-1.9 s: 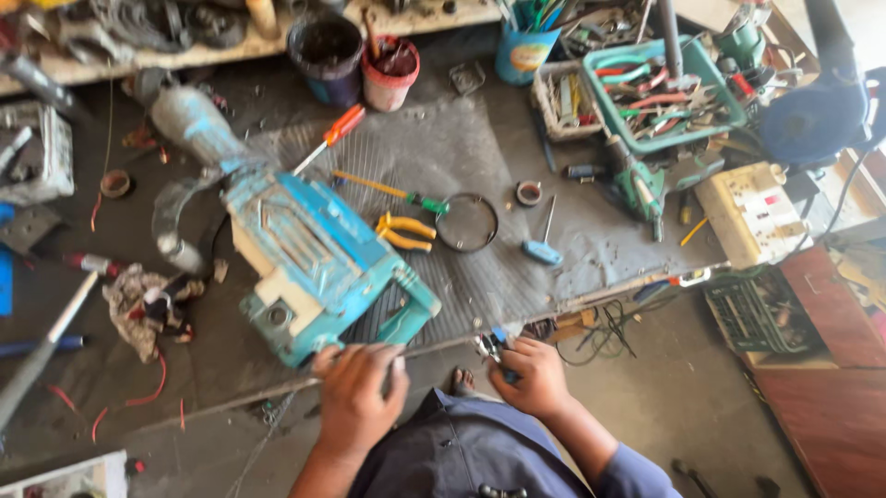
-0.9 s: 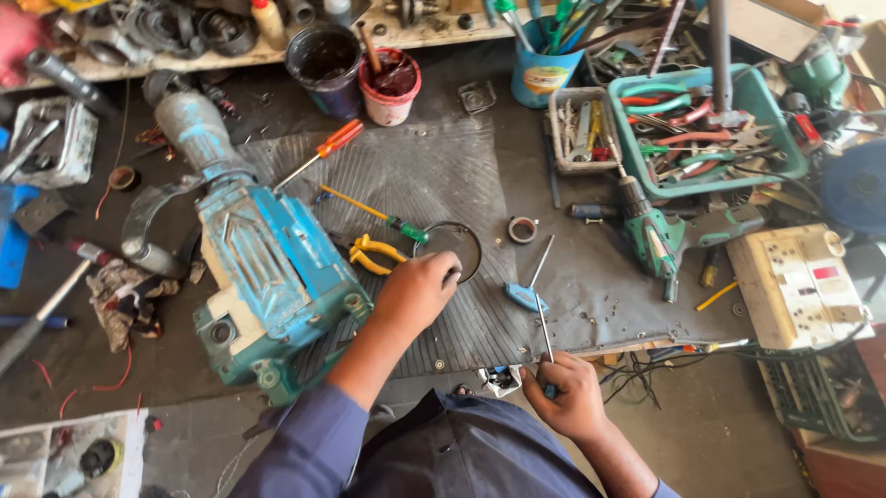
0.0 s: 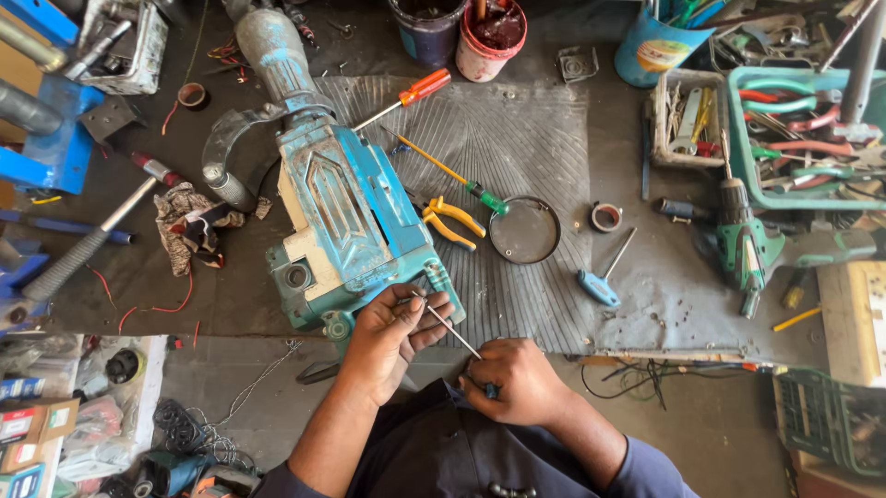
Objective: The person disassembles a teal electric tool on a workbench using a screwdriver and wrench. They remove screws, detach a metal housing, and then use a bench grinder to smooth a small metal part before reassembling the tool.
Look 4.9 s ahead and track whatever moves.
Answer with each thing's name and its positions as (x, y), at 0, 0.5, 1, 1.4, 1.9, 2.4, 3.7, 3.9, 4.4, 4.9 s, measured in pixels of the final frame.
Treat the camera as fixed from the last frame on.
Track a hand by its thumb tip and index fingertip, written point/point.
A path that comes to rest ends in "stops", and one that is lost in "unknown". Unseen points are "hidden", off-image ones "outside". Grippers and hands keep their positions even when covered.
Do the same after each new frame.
blue T-handle hex key: (471, 351) (429, 369) (416, 358) (416, 343) (436, 370) (423, 386) (429, 381) (433, 375) (428, 376) (437, 373)
dark hex bolt: (417, 293) (394, 307) (392, 292) (388, 291) (393, 296) stops
left hand: (417, 302)/(421, 297) (390, 310)/(398, 311) (381, 295)/(404, 292) (393, 312)/(414, 305) (411, 316)/(419, 321) (412, 315)/(414, 319) (411, 321)/(426, 327) (410, 321)/(424, 326) (405, 319)/(417, 324) (405, 320)/(418, 321)
right hand: (466, 386)/(488, 388) (415, 403)/(434, 414) (400, 388)/(416, 394) (458, 369)/(445, 379) (443, 394)/(465, 365) (444, 415)/(456, 378) (409, 423)/(464, 371) (452, 366)/(435, 390) (447, 380)/(448, 371) (425, 409)/(472, 365)

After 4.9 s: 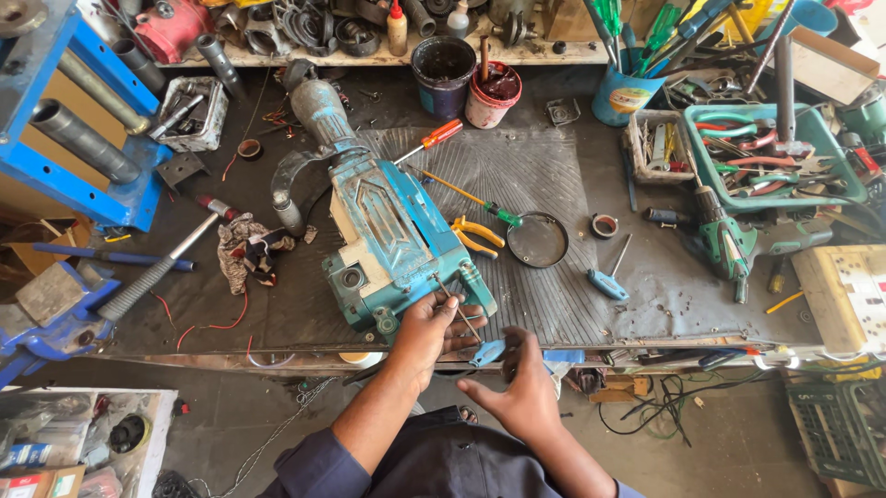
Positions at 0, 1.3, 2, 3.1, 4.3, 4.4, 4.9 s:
teal demolition hammer: (383, 221) (385, 220) (384, 221) (380, 220) (359, 216) stops
blue T-handle hex key: (482, 347) (477, 347) (482, 346) (479, 346) (477, 343) (473, 349) (461, 350)
right hand: (474, 381)/(510, 343) (483, 374)/(507, 362) (487, 356)/(510, 362) (485, 347)/(487, 363) (500, 344)/(478, 364) (487, 350)/(496, 343) (456, 370)/(472, 352)

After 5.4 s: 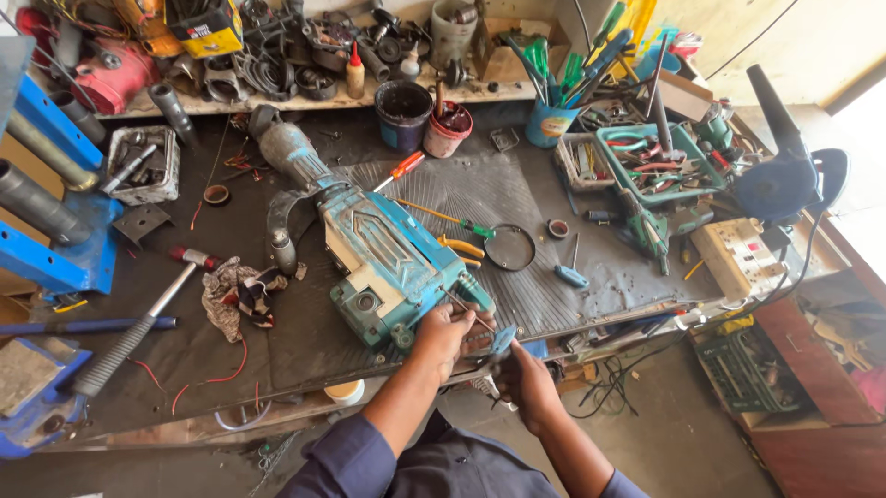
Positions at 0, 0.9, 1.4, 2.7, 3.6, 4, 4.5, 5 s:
teal demolition hammer: (378, 246) (384, 247) (384, 249) (389, 248) (402, 251) (386, 244) stops
blue T-handle hex key: (498, 336) (498, 336) (495, 344) (486, 327) (479, 324) (476, 323) (476, 323) (474, 316)
left hand: (477, 302)/(483, 301) (476, 307)/(488, 302) (480, 303)/(475, 315) (485, 308)/(484, 307) (462, 327)/(467, 313) (464, 334)/(457, 304) (470, 335)/(455, 292) (455, 338)/(452, 308)
right hand: (506, 339)/(494, 347) (511, 325)/(511, 351) (500, 361)/(516, 334) (497, 325)/(495, 329) (490, 350)/(494, 341) (474, 350)/(487, 349) (472, 345)/(486, 344) (477, 343)/(488, 341)

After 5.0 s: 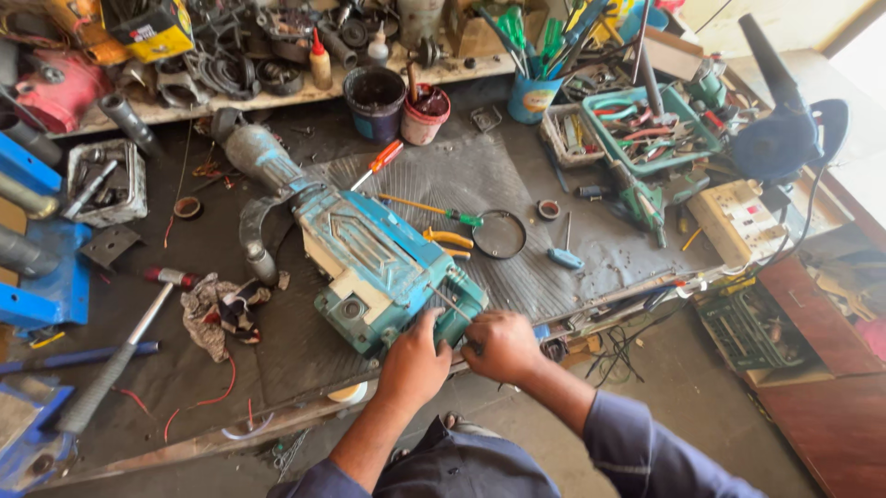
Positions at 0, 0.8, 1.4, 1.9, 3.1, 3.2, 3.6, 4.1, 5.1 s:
teal demolition hammer: (363, 253) (367, 252) (359, 253) (363, 247) (392, 227) stops
blue T-handle hex key: (464, 315) (443, 354) (615, 250) (604, 239) stops
round black metal lid: (498, 234) (498, 234) (498, 234) (498, 234) (529, 245) (529, 245) (536, 239) (548, 234) (527, 234)
left hand: (445, 341)/(440, 310) (436, 342)/(437, 321) (438, 338)/(450, 304) (465, 338)/(458, 326) (523, 229)/(522, 234) (523, 227)/(522, 232) (537, 213)/(531, 209) (559, 203)/(550, 208) (534, 279)/(547, 280)
right hand: (469, 345)/(479, 342) (466, 372)/(479, 370) (611, 267)/(621, 246) (617, 236)/(617, 218) (561, 218)/(546, 212) (557, 218)/(547, 215) (554, 208)/(552, 201) (585, 190)/(576, 196) (521, 124)/(531, 111)

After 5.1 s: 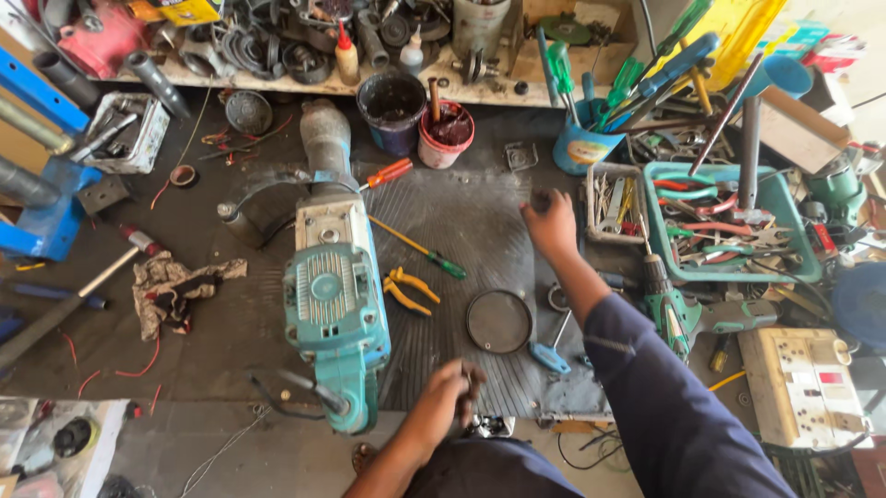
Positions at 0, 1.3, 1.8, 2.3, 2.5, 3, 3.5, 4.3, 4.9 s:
small dark metal cover plate: (540, 202) (326, 284) (341, 273) (364, 275) (358, 273) (354, 268) (354, 268) (354, 269) (351, 250)
left hand: (465, 380)/(481, 386) (172, 392)/(192, 396) (267, 308)/(270, 309) (294, 303)/(292, 308) (279, 298)/(282, 302) (208, 254)/(219, 268) (248, 227)/(258, 234) (247, 212)/(251, 204) (333, 254)/(330, 237)
right hand: (514, 192)/(534, 179) (354, 310)/(345, 264) (367, 300)/(360, 276) (380, 299)/(378, 274) (378, 301)/(378, 268) (502, 184)/(441, 167) (365, 209)/(318, 212) (372, 299)/(369, 264) (371, 288)/(376, 254)

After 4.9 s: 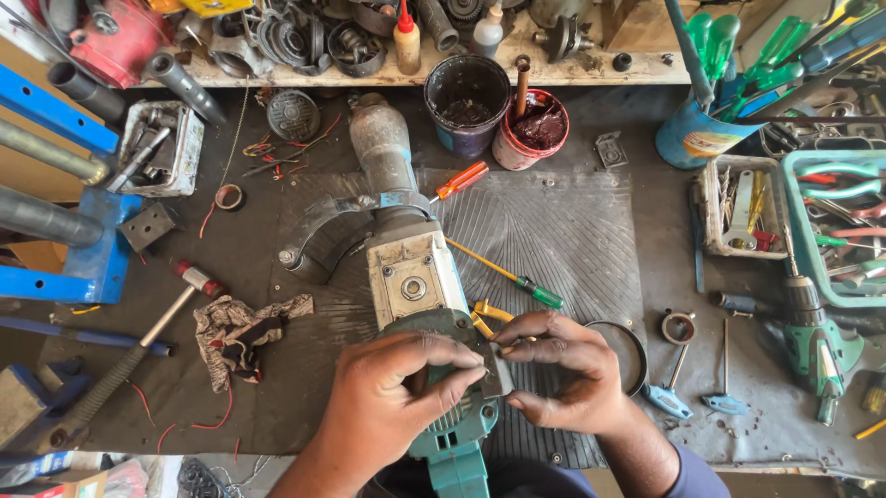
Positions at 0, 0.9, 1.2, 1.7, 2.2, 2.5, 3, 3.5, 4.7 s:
small dark metal cover plate: (494, 371) (485, 354) (486, 364) (474, 370) (476, 372) (478, 370) (476, 371) (481, 378) (474, 342)
left hand: (470, 377)/(467, 356) (458, 371)/(474, 341) (458, 381)/(474, 350) (444, 387)/(459, 354) (465, 390)/(466, 366) (477, 378)/(464, 358) (469, 382)/(463, 362) (479, 378)/(465, 360) (343, 398)/(352, 370)
right hand: (508, 399)/(511, 352) (505, 374)/(493, 337) (505, 384)/(492, 345) (492, 396)/(483, 349) (491, 388)/(485, 357) (490, 391)/(485, 363) (490, 396)/(488, 367) (529, 318)/(539, 285) (451, 213)/(433, 178)

